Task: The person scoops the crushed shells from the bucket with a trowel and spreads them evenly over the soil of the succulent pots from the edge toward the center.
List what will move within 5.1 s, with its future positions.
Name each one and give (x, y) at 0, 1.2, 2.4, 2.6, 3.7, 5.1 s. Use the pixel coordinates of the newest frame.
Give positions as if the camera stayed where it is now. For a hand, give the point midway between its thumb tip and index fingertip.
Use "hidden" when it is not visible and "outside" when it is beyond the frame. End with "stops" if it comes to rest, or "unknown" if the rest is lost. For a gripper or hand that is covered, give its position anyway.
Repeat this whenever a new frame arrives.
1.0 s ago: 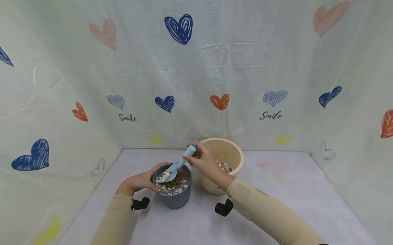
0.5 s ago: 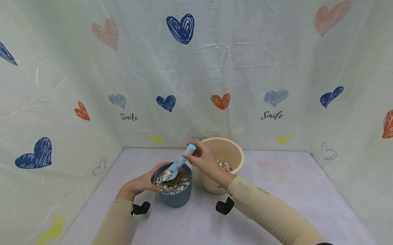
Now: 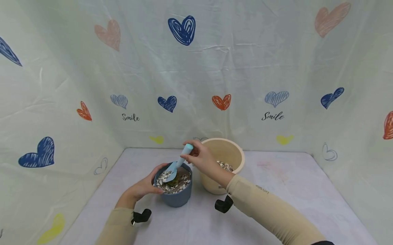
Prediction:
right hand: (179, 151) (178, 149) (178, 150) (178, 150) (174, 148) (169, 154)

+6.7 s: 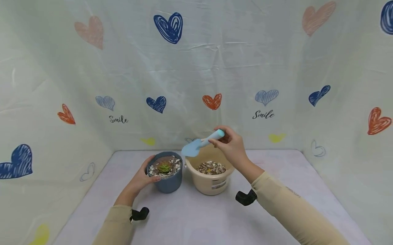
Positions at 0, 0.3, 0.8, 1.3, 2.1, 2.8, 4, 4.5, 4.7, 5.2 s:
light blue plastic trowel: (201, 143) (209, 144) (218, 145) (222, 147) (220, 155) (221, 156) (221, 166) (221, 166) (220, 166) (217, 167)
left hand: (154, 167) (155, 165) (155, 161) (177, 159) (200, 160) stops
right hand: (210, 136) (218, 136) (226, 137) (231, 139) (227, 145) (222, 147) (220, 159) (221, 161) (221, 161) (216, 163)

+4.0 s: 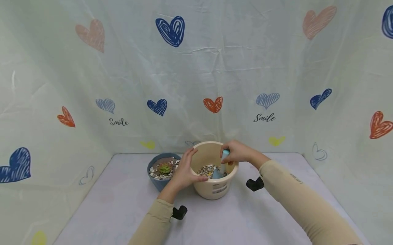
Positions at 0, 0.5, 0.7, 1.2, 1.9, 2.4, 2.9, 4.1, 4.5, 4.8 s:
light blue plastic trowel: (222, 169) (222, 169) (221, 169) (218, 170) (213, 169) (213, 167) (215, 165) (219, 164) (221, 165) (223, 166)
right hand: (221, 162) (222, 164) (222, 164) (217, 166) (214, 162) (217, 158) (222, 156) (232, 158) (235, 159) (237, 160)

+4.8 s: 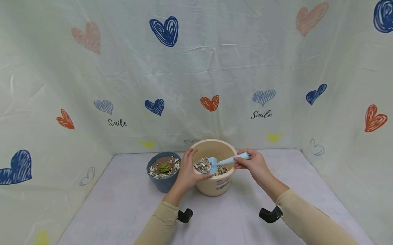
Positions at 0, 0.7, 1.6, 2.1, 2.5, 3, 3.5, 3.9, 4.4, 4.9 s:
light blue plastic trowel: (220, 163) (227, 163) (222, 160) (208, 158) (200, 159) (199, 158) (198, 159) (198, 160) (195, 163) (191, 167)
blue-gray succulent pot: (165, 173) (165, 173) (165, 173) (165, 173) (165, 173) (164, 173) (166, 175) (168, 178) (170, 183) (172, 188)
left hand: (202, 163) (208, 166) (187, 164) (164, 165) (152, 169) (154, 168) (155, 170) (158, 174) unknown
right hand: (235, 157) (243, 157) (238, 153) (224, 152) (215, 151) (214, 151) (213, 152) (213, 152) (210, 155) (204, 157)

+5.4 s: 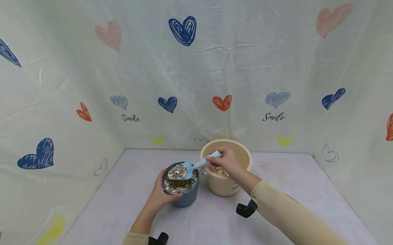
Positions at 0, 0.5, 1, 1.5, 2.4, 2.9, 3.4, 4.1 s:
light blue plastic trowel: (195, 167) (191, 168) (189, 170) stops
right hand: (206, 158) (200, 159) (197, 160) (196, 162) (196, 163) (195, 161) (193, 160) (192, 159)

